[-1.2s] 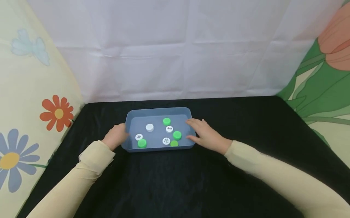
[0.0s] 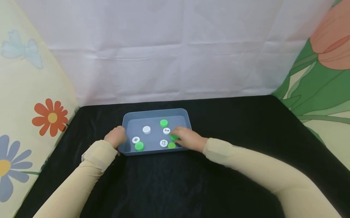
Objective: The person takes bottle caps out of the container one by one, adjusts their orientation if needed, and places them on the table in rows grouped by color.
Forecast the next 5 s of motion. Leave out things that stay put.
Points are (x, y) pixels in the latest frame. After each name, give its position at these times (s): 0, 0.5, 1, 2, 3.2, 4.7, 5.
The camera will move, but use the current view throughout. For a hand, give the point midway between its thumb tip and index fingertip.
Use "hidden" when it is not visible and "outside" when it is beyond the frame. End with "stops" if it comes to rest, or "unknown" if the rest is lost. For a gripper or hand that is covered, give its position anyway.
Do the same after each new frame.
green bottle cap: (174, 137) (175, 137) (181, 126) (196, 119) stops
right hand: (179, 139) (179, 139) (186, 127) (202, 118) (202, 121) (181, 119) (177, 120)

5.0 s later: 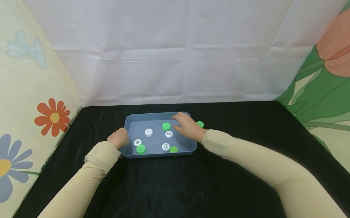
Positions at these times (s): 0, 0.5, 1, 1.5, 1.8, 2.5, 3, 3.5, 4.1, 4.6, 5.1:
green bottle cap: (166, 126) (166, 126) (166, 126) (165, 128) (166, 129) (169, 126) (174, 123) (183, 119) (191, 119) (197, 119) (203, 119)
right hand: (179, 123) (174, 126) (172, 126) (172, 129) (172, 132) (174, 127) (179, 124) (189, 119) (197, 119) (203, 118) (210, 119)

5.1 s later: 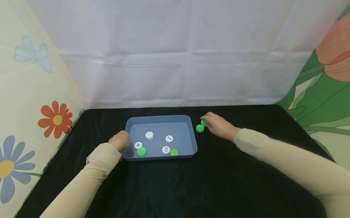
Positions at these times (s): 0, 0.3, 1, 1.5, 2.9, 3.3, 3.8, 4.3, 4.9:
green bottle cap: (204, 122) (207, 124) (210, 128) (212, 128) stops
right hand: (211, 122) (214, 123) (218, 127) (219, 127) (194, 134) (187, 143) (181, 152) (180, 154) (178, 155)

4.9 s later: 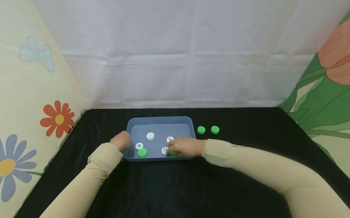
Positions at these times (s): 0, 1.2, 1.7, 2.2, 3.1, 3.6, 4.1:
lime green bottle cap: (174, 154) (175, 153) (175, 152) (179, 144) (197, 133) (207, 129) (217, 127)
right hand: (179, 156) (180, 155) (182, 155) (185, 146) (203, 135) (212, 131) (221, 129)

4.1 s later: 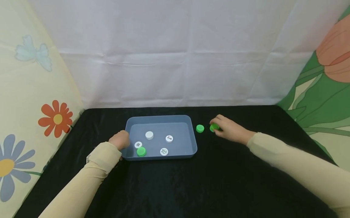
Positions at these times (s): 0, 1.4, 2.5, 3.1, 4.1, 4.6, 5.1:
lime green bottle cap: (215, 126) (226, 128) (229, 128) stops
right hand: (220, 128) (232, 129) (234, 128) (232, 124) (199, 131) (190, 136) (178, 142)

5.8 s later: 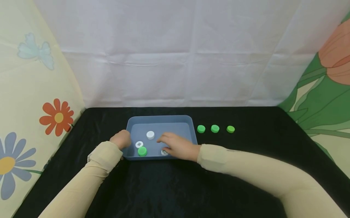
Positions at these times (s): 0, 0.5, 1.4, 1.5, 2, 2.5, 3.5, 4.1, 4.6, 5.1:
green bottle cap: (142, 151) (142, 151) (142, 151) (142, 152) (142, 154) (146, 154) (154, 147) (167, 144) (176, 139) (186, 135)
right hand: (167, 147) (160, 150) (150, 153) (150, 154) (148, 155) (152, 155) (159, 149) (172, 146) (180, 141) (190, 137)

